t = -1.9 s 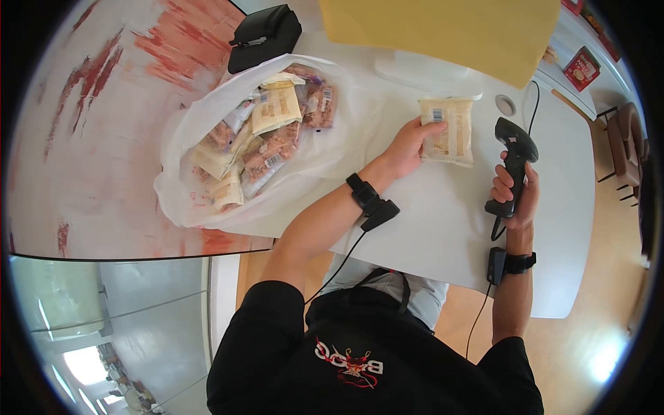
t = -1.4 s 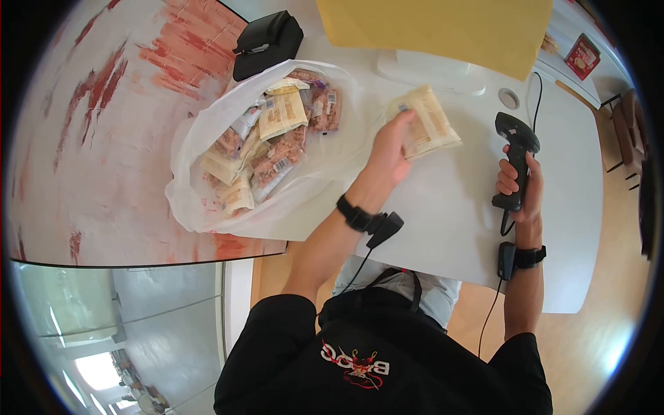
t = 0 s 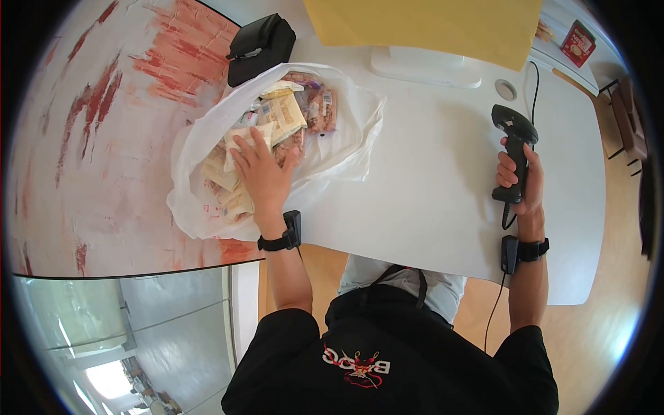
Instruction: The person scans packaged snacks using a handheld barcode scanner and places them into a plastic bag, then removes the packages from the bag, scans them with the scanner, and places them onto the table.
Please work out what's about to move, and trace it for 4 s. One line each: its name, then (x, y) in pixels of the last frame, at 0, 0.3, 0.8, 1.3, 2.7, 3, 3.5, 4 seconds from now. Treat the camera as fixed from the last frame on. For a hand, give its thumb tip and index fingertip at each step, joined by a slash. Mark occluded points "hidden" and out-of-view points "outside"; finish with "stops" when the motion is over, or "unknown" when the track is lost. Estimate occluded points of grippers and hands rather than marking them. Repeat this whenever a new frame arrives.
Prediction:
white plastic bag: (270, 153) (270, 153) (270, 153) (258, 155) (254, 159) (243, 162) (263, 156) (262, 153)
pale yellow snack packet: (249, 146) (249, 147) (239, 148) (210, 159) stops
left hand: (295, 150)/(252, 129) (294, 151)/(255, 132) (293, 151)/(253, 131) (220, 101)/(231, 103) (203, 84)/(223, 93) (256, 129)/(265, 131) (300, 208)/(301, 195) (314, 206)/(317, 195)

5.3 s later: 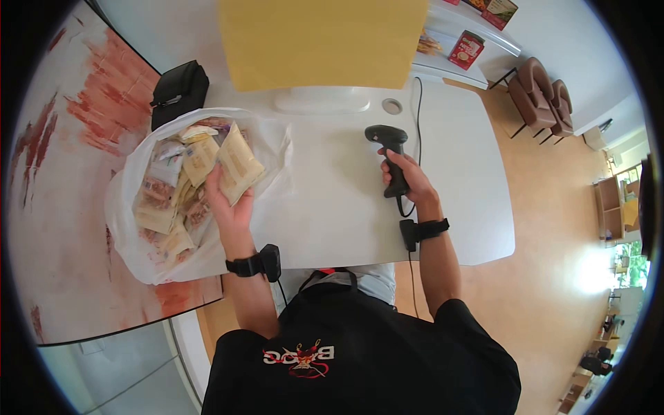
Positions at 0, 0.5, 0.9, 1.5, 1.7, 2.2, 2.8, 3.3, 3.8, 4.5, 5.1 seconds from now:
black handheld barcode scanner: (391, 153) (388, 154) (377, 173) (392, 163) (393, 165) (387, 167) (382, 169) (383, 169) (385, 169) (385, 165) (391, 165)
pale yellow snack packet: (238, 164) (312, 140) (318, 146) (319, 140) (321, 137) (337, 127) stops
pale yellow snack packet: (201, 160) (201, 160) (201, 160) (201, 160) (201, 160) (201, 160) (201, 160) (200, 156) (294, 125) (302, 130) (312, 146)
left hand: (214, 169)/(220, 156) (293, 126)/(310, 123) (296, 131)/(318, 129) (307, 141)/(320, 135) (312, 140)/(320, 130) (306, 139)/(308, 128) (228, 153)/(230, 151) (214, 154)/(220, 155) (278, 138)/(287, 131) (298, 145)/(303, 137) (313, 157)/(319, 161)
right hand: (390, 152)/(381, 155) (381, 167)/(383, 167) (371, 192)/(372, 194) (383, 170)/(384, 173) (384, 172)/(386, 177) (380, 174)/(381, 179) (376, 177)/(378, 183) (376, 178)/(377, 183) (378, 179)/(379, 183) (376, 184)/(376, 180) (382, 181)/(383, 178)

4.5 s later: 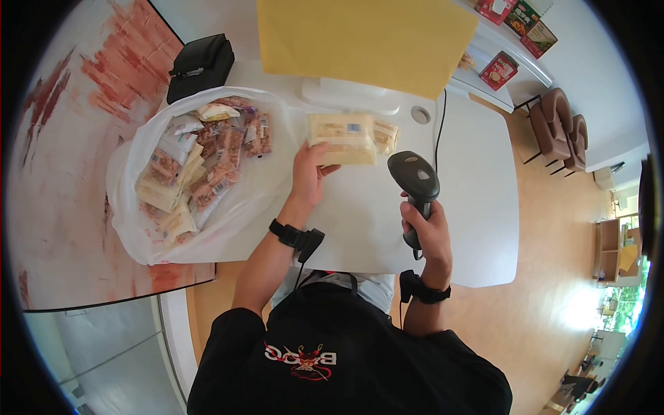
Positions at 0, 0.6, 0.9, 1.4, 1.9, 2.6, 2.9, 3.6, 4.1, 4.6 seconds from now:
black handheld barcode scanner: (416, 187) (420, 186) (417, 185) (415, 187) (415, 188) (405, 196) (420, 189) stops
pale yellow snack packet: (342, 139) (356, 161) (340, 160) (334, 172) stops
clear packet of brown snacks: (258, 134) (258, 134) (258, 134) (258, 134) (257, 132) (343, 148) (351, 169) (333, 148) stops
left hand: (327, 146)/(332, 137) (340, 161)/(344, 165) (328, 154)/(320, 147) (275, 147)/(275, 151) (267, 139)/(269, 142) (320, 139)/(336, 138) (328, 148)/(342, 150) (315, 142)/(304, 128) (201, 118)/(217, 102) (215, 112)/(210, 108)
right hand: (404, 205)/(403, 199) (409, 201)/(409, 197) (406, 200)/(406, 196) (404, 203)/(405, 200) (406, 204)/(406, 201) (394, 221)/(398, 220) (406, 208)/(407, 203) (404, 204)/(405, 200) (406, 198)/(406, 197) (406, 198)/(405, 199)

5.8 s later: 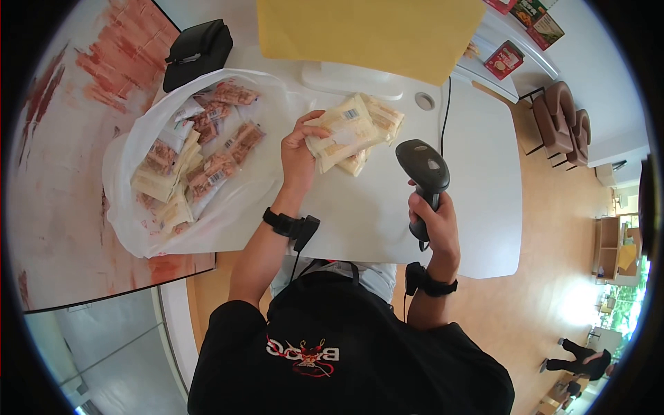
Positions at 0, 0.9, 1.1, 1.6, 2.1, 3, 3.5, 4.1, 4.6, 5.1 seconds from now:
black handheld barcode scanner: (425, 176) (432, 181) (443, 185) (453, 189) (442, 186) (432, 185) (428, 183) (427, 187) (399, 212) (453, 191)
pale yellow snack packet: (343, 133) (351, 150) (368, 163) (412, 147) (421, 143) stops
purple-edged packet of brown snacks: (233, 94) (233, 94) (233, 94) (233, 94) (233, 94) (251, 86) (340, 121) (360, 148) (368, 162) (411, 172)
left hand: (327, 137)/(327, 136) (334, 149)/(332, 156) (348, 155)/(355, 162) (387, 147)/(390, 135) (249, 100)/(250, 91) (242, 92)/(245, 75) (310, 99)/(328, 101) (339, 142)/(360, 141) (348, 144)/(370, 157) (382, 174)/(400, 152)
right hand: (412, 197)/(411, 187) (420, 196)/(422, 196) (431, 197)/(433, 198) (440, 201)/(441, 197) (431, 200)/(431, 198) (423, 201)/(423, 197) (417, 203)/(418, 195) (418, 212)/(417, 199) (403, 245)/(399, 217) (443, 208)/(445, 208)

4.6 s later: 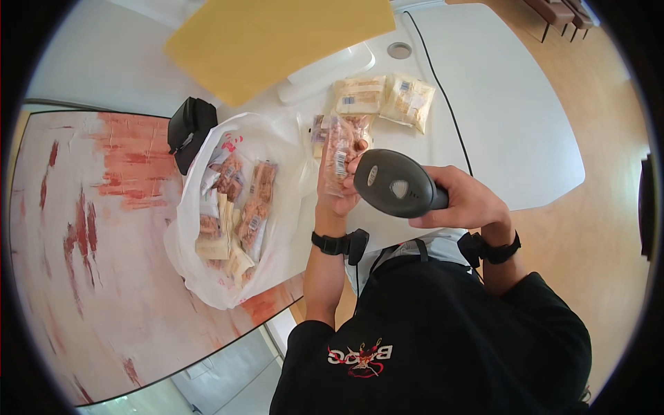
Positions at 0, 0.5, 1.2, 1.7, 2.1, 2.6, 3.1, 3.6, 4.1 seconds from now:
black handheld barcode scanner: (400, 187) (460, 130) (454, 130) (450, 130) (442, 132) (433, 137) (397, 178) (446, 125) (462, 122)
purple-edged packet of brown snacks: (339, 157) (394, 141) (422, 150) (404, 163) stops
clear packet of brown snacks: (264, 183) (264, 183) (264, 183) (264, 183) (266, 177) (266, 145) (332, 139) (357, 134) (409, 127)
left hand: (332, 142)/(357, 143) (381, 151)/(383, 121) (432, 197)/(419, 139) (366, 153)/(345, 120) (274, 184)/(255, 178) (259, 134)/(259, 130) (306, 133)/(318, 123) (363, 127)/(355, 113) (428, 161)/(400, 106)
right hand: (416, 220)/(406, 190) (455, 155)/(464, 151) (449, 156)/(454, 145) (444, 155)/(448, 145) (437, 159)/(441, 147) (429, 167)/(432, 150) (408, 212)/(404, 183) (438, 153)/(440, 146) (451, 144)/(452, 141)

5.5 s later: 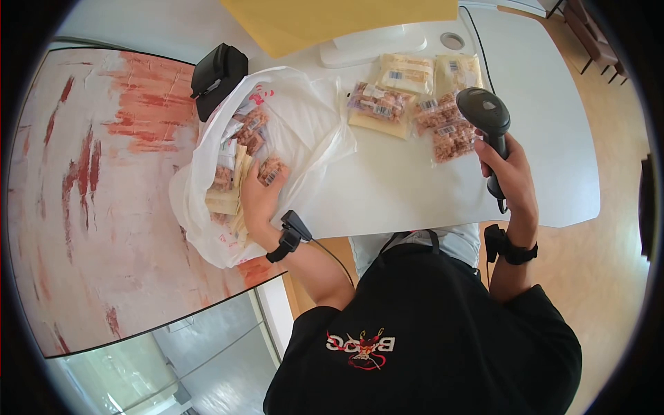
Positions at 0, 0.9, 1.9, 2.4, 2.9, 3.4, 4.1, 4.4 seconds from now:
black handheld barcode scanner: (487, 121) (477, 129) (502, 137) (499, 137) (496, 139) (485, 142) stops
clear packet of brown snacks: (270, 174) (349, 133) (436, 98) (449, 108) (423, 98) stops
left hand: (279, 174)/(256, 162) (328, 115)/(346, 113) (438, 81)/(412, 54) (463, 138)/(439, 82) (275, 100)/(277, 93) (223, 122)/(227, 116) (222, 128)/(228, 125) (224, 115)/(225, 110)
right hand: (478, 142)/(483, 149) (471, 159)/(471, 149) (493, 164)/(494, 155) (492, 163)/(493, 160) (490, 160)/(487, 150) (478, 165)/(485, 167) stops

